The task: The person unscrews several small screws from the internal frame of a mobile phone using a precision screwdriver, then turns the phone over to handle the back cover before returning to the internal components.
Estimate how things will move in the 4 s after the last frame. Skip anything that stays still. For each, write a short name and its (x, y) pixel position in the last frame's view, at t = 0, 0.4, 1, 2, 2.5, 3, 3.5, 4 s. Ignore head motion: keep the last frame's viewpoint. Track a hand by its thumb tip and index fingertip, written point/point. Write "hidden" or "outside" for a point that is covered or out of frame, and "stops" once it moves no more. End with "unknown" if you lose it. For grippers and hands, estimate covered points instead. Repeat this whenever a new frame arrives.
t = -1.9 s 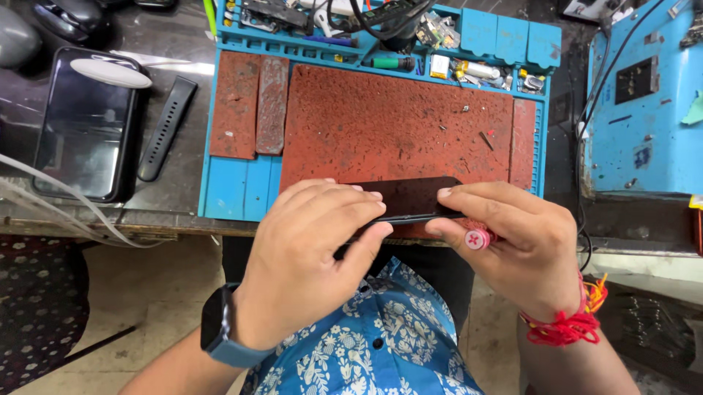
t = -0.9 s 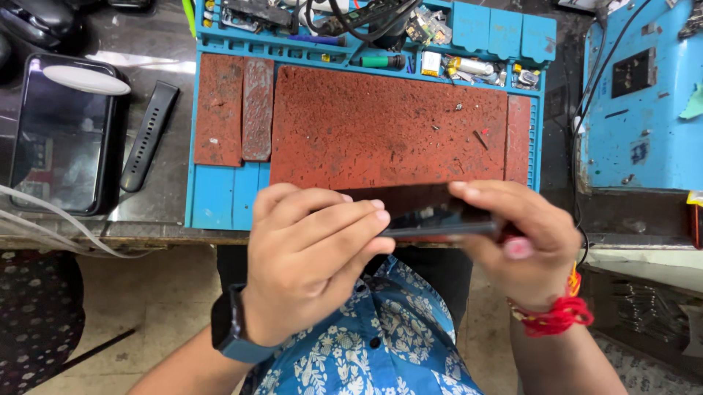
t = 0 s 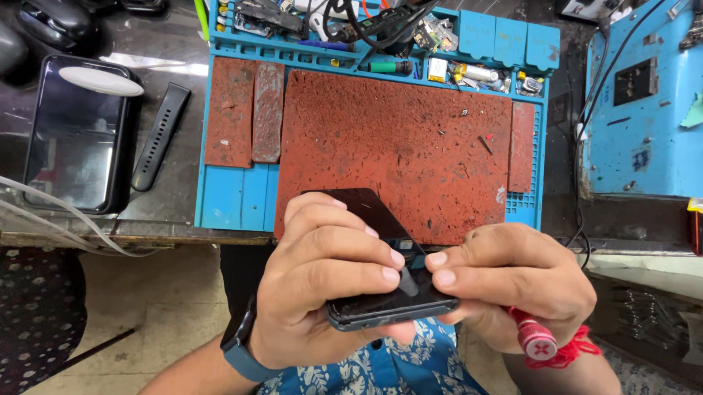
dark smartphone with back cover on: (379, 263) (360, 260) (412, 210) (441, 207) (441, 203) (420, 215) (397, 190) (155, 147)
red precision screwdriver: (532, 334) (477, 293) (524, 243) (555, 239) (563, 233) (570, 268) (524, 212) (533, 187)
left hand: (413, 340)/(388, 279) (318, 298)/(321, 243) (397, 237)/(397, 218) (453, 228)/(450, 200) (450, 219)/(446, 199) (404, 230)/(400, 204) (394, 238)/(387, 159) (173, 190)/(127, 150)
right hand: (442, 313)/(446, 274) (418, 272)/(422, 236) (480, 241)/(489, 212) (502, 228)/(506, 201) (504, 225)/(509, 202) (504, 232)/(508, 219) (478, 195)/(491, 155) (491, 183)/(490, 147)

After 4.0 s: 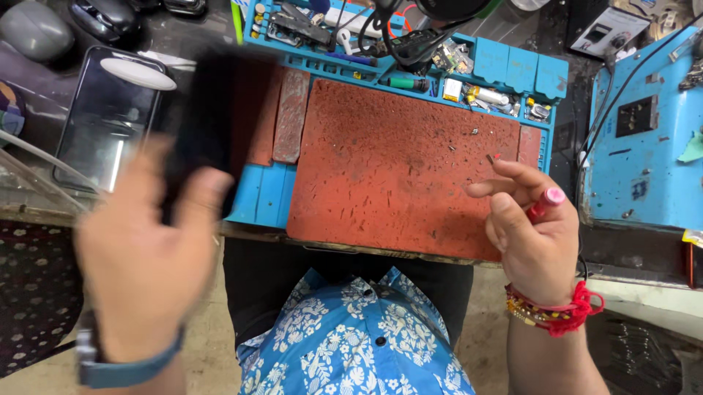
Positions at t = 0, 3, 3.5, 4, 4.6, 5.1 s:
dark smartphone with back cover on: (211, 137) (105, 120) stops
red precision screwdriver: (543, 205) (539, 194) (539, 194) (548, 208) (509, 261) (475, 267)
right hand: (503, 199)/(503, 166) (505, 198)/(505, 176) (505, 196)/(504, 176) (506, 205)/(506, 184) (478, 269)/(454, 233) (447, 281)/(426, 224)

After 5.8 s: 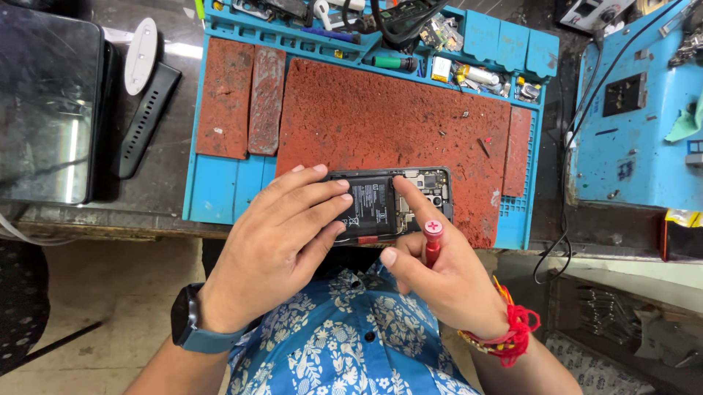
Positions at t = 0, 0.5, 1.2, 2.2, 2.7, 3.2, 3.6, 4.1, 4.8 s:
red precision screwdriver: (432, 244) (436, 231) (430, 182) (407, 174) (401, 171) (468, 174) (512, 223) (514, 227) (481, 255)
opened phone with exposed battery and board: (371, 206) (366, 210) (364, 211) (362, 210) (361, 211) (361, 211) (380, 208) (384, 208) (386, 205)
left hand: (341, 228)/(347, 198) (337, 232)/(346, 202) (336, 233)/(346, 205) (334, 234)/(344, 204) (333, 233)/(342, 204) (338, 226)/(346, 196) (394, 194)/(398, 189) (393, 182)/(405, 182) (402, 189)/(409, 185)
right hand: (388, 259)/(401, 185) (392, 248)/(395, 190) (406, 201)/(406, 196) (395, 188)/(414, 182) (394, 188)/(411, 182) (431, 194)/(422, 194) (481, 238)/(469, 233) (482, 239)/(470, 237) (462, 272)/(432, 227)

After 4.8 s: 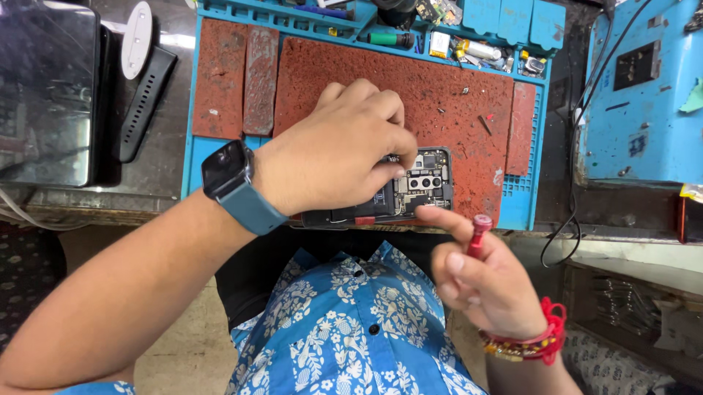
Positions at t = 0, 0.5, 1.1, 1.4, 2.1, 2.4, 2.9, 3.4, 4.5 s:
red precision screwdriver: (477, 239) (449, 257) (432, 269) (434, 271) (443, 256) (515, 227) (488, 198) (395, 169) (335, 176)
opened phone with exposed battery and board: (376, 190) (377, 188) (384, 190) (417, 187) (387, 188) (374, 186) (388, 181) (384, 187) (368, 191)
left hand: (392, 174)/(399, 169) (382, 179)/(395, 181) (377, 210)/(405, 184) (386, 204)/(401, 182) (385, 189)/(403, 179) (317, 236)/(332, 148) (327, 233)/(317, 139) (327, 236)/(315, 142) (321, 240)/(307, 143)
right hand: (456, 257)/(427, 213) (424, 276)/(406, 213) (402, 286)/(402, 213) (404, 290)/(402, 213) (429, 278)/(408, 219) (505, 235)/(477, 221) (521, 203)/(499, 185) (399, 176)/(397, 154) (355, 189)/(353, 163)

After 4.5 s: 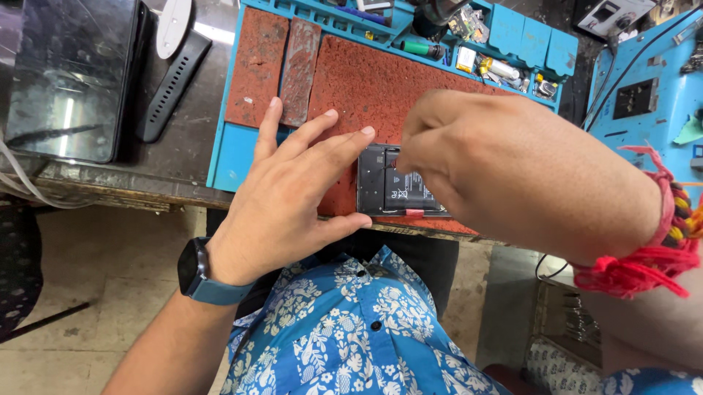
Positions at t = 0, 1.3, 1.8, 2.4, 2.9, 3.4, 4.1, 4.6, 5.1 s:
red precision screwdriver: (399, 165) (423, 157) (426, 155) (382, 175) (395, 165) (394, 163) (391, 167) (397, 162) (396, 142)
left hand: (362, 228)/(372, 131) (364, 229)/(372, 143) (368, 218)/(371, 146) (364, 200)/(365, 149) (365, 219)/(368, 131) (365, 218)/(367, 130) (367, 220)/(363, 129) (366, 219)/(362, 129) (366, 218)/(357, 126)
right hand: (419, 178)/(416, 155) (421, 190)/(403, 132) (421, 186)/(421, 128) (424, 192)/(422, 181) (415, 173)/(421, 160) (404, 164)/(413, 141) (407, 189)/(387, 146) (412, 192)/(392, 150) (423, 151)/(428, 142)

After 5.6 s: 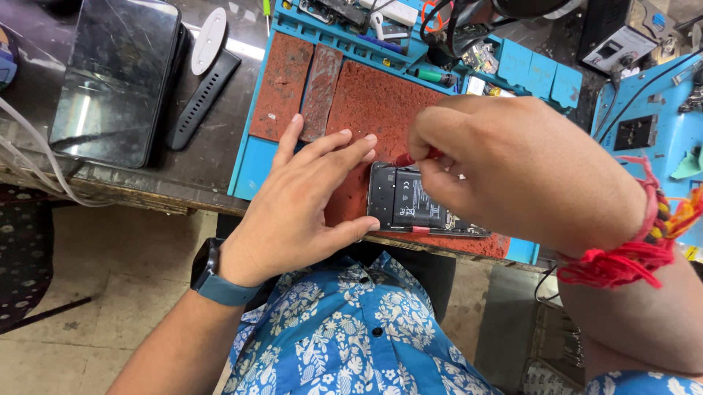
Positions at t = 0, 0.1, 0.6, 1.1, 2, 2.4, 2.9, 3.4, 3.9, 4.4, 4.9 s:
red precision screwdriver: (411, 158) (416, 157) (436, 155) (420, 161) (425, 160) (429, 160) (431, 167) (392, 196) (395, 202) stops
opened phone with exposed battery and board: (428, 201) (430, 200) (430, 199) (427, 199) (429, 199) (429, 199) (429, 200) (400, 198) (398, 198) (393, 196) (393, 196)
right hand: (430, 165)/(438, 157) (436, 165)/(444, 157) (435, 164)/(449, 155) (423, 177)/(434, 165) (427, 176)/(439, 153) (421, 188)/(422, 146) (434, 179)/(445, 167) (409, 212)/(423, 197) (410, 215)/(426, 200) (417, 227)/(416, 194) (411, 227)/(413, 198)

